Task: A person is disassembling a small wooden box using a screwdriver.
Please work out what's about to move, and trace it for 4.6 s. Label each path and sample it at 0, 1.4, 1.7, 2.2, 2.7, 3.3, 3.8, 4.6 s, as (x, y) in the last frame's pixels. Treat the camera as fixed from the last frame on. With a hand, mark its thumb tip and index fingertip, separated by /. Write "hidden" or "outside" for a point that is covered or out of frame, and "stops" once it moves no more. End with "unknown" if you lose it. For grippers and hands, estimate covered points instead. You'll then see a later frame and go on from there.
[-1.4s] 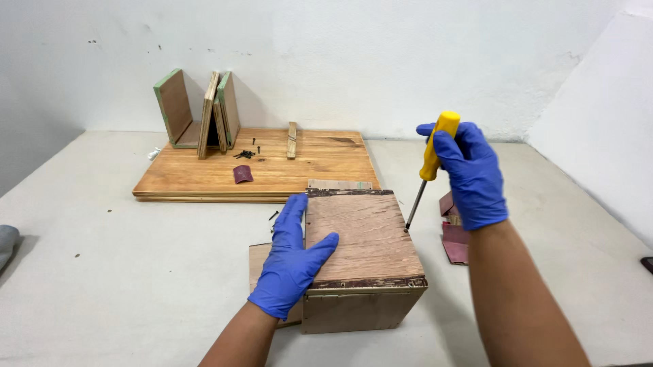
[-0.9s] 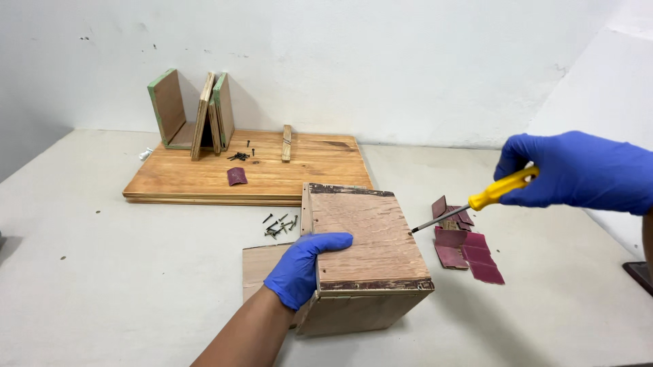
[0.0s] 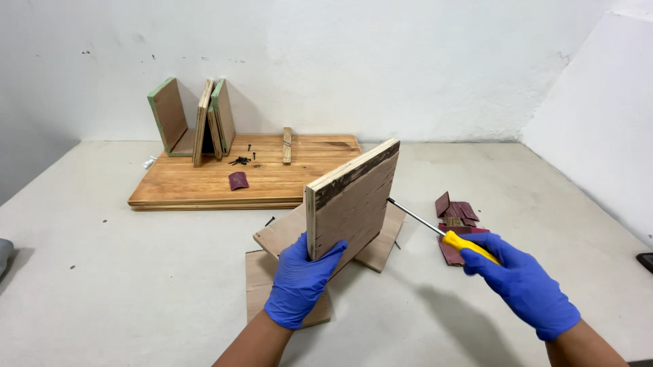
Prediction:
yellow-handled screwdriver: (451, 239) (455, 237) (424, 213) (415, 242) (422, 215) (431, 219) (423, 229) (423, 229)
box section of two joined plywood panels: (342, 214) (342, 222) (345, 231) (352, 243) (342, 239) (342, 237) (342, 229) (288, 201)
small dark screw: (389, 200) hidden hidden hidden hidden hidden hidden (406, 236)
left hand: (343, 245)/(333, 237) (331, 265)/(321, 245) (326, 266)/(316, 241) (330, 273)/(320, 249) (321, 269)/(311, 247) (324, 269)/(312, 246) (328, 265)/(316, 239) (283, 234)/(267, 220)
right hand: (464, 246)/(454, 242) (432, 244)/(429, 235) (414, 219)/(405, 214) (403, 225)/(412, 235) (405, 228)/(397, 217) (414, 223)/(405, 214) (392, 230)/(399, 221) (409, 235)/(416, 244)

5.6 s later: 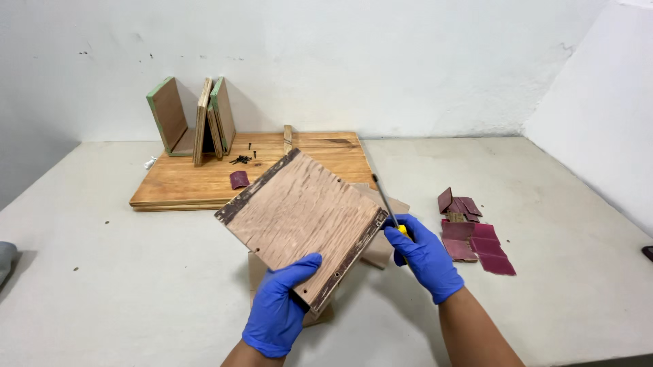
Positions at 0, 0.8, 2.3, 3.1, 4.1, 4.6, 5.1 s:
yellow-handled screwdriver: (399, 226) (432, 239) (420, 215) (388, 221) (382, 189) (410, 214) (399, 215)
box section of two joined plywood panels: (303, 226) (297, 211) (311, 229) (311, 231) (311, 227) (319, 218) (317, 197)
left hand: (312, 269)/(310, 253) (299, 266)/(301, 252) (322, 188)/(300, 196) (310, 197)/(298, 214) (309, 197)/(293, 205) (329, 215)/(326, 190) (321, 231)/(323, 198)
right hand: (389, 230)/(384, 226) (412, 243)/(418, 246) (417, 235)/(420, 211) (393, 223)/(384, 201) (406, 190)/(396, 166) (402, 211)/(400, 226) (403, 216)/(409, 201)

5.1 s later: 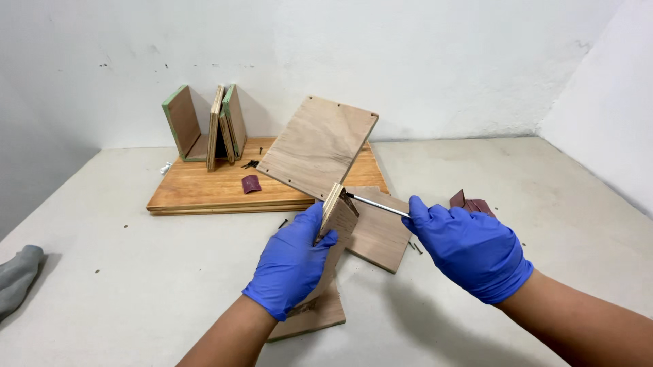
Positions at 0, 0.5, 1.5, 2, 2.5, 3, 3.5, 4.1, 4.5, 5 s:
yellow-handled screwdriver: (408, 216) (409, 226) (412, 234) (407, 229) (427, 246) (431, 256) (409, 260) (464, 265) (437, 229) (416, 203)
box section of two joined plywood panels: (326, 199) (330, 196) (319, 191) (324, 191) (327, 196) (331, 211) (383, 278) (388, 280) (389, 260) (375, 256)
left hand: (330, 232)/(333, 200) (335, 234)/(331, 199) (324, 170)/(323, 170) (326, 178)/(324, 163) (331, 180)/(326, 166) (324, 181)/(259, 157) (372, 241)/(358, 189) (383, 226)/(374, 211) outside/(412, 280) (349, 306)/(347, 275)
right hand: (412, 218)/(419, 203) (408, 233)/(403, 251) (397, 245)/(407, 253) (407, 238)/(426, 244) (407, 251)/(400, 268) (417, 256)/(404, 284) (389, 251)/(383, 262) (433, 266)/(440, 252) (410, 233)/(444, 244) (393, 215)/(395, 219)

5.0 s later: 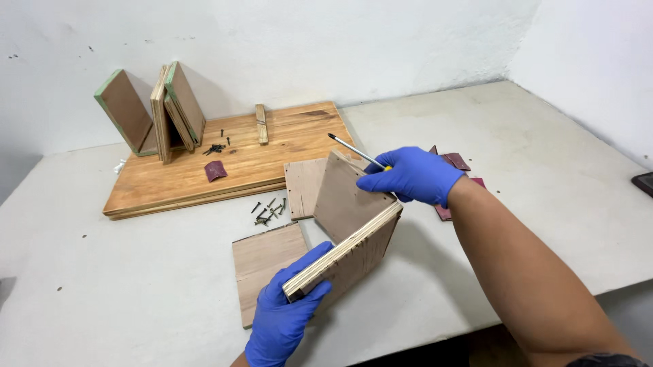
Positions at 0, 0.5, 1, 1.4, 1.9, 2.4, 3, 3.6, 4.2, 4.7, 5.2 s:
yellow-handled screwdriver: (385, 168) (382, 187) (389, 196) (410, 196) (411, 213) (378, 168) (397, 148) (443, 184) (442, 278) (443, 281) (447, 291)
box section of two joined plywood panels: (349, 229) (336, 232) (327, 248) (305, 250) (317, 197) (330, 203) (337, 191) (314, 186) (323, 186) (325, 187) (332, 189)
left hand: (328, 284)/(323, 253) (335, 241)/(324, 163) (372, 230)/(357, 186) (322, 208)/(314, 175) (314, 237)/(284, 199) (333, 267)/(312, 237) (349, 252)/(324, 214) (350, 230)/(320, 207) (362, 237)/(339, 215) (362, 238)/(341, 217) (368, 242)/(351, 221)
right hand: (362, 185)/(365, 188) (357, 168)/(351, 177) (359, 200)/(356, 188) (400, 208)/(391, 188) (406, 226)/(396, 207) (360, 179)/(356, 183) (374, 159)/(387, 163) (449, 187)/(439, 195) (445, 277)/(439, 287) (448, 281)/(438, 292) (449, 276)/(438, 321)

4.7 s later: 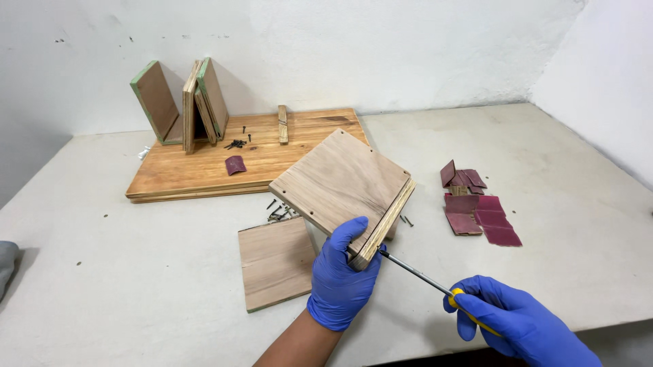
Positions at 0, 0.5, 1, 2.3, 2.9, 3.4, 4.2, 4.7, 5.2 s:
yellow-handled screwdriver: (454, 297) (458, 306) (465, 299) (451, 295) (460, 314) (460, 316) (453, 304) (426, 263) (445, 277)
left hand: (376, 246)/(358, 222) (382, 250)/(368, 228) (380, 245)/(363, 223) (384, 244)/(374, 223) (383, 251)/(377, 228) (382, 248)/(376, 226) (379, 239)/(369, 218) (378, 234)/(367, 213) (373, 230)/(362, 206)
right hand: (459, 296)/(448, 307) (461, 291)/(447, 336) (484, 321)/(451, 303) (452, 309)/(449, 266) (448, 321)/(420, 331) (452, 323)/(417, 301) (440, 311)/(418, 282) (443, 288)/(416, 244) (434, 284)/(413, 245)

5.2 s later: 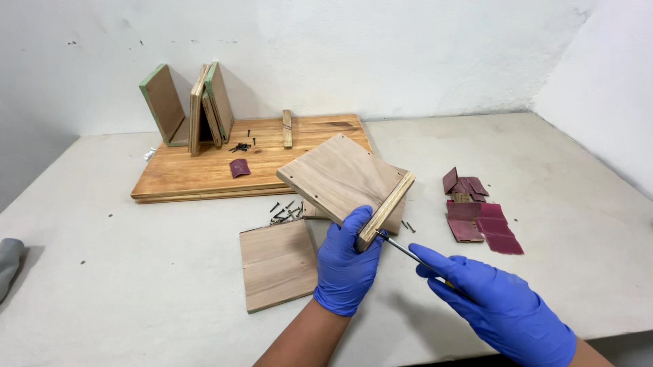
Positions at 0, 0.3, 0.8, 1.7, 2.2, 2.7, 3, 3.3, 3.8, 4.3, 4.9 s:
yellow-handled screwdriver: (447, 281) (444, 289) (444, 285) (475, 285) (460, 294) (460, 294) (456, 293) (458, 292) (462, 289) stops
right hand: (435, 288)/(416, 249) (426, 295)/(406, 271) (428, 289)/(415, 263) (483, 303)/(465, 277) (466, 305)/(457, 285) (471, 298)/(455, 289) (464, 303)/(452, 294) (463, 308)/(460, 270) (482, 318)/(471, 270) (472, 318)/(473, 273) (468, 314)/(477, 269)

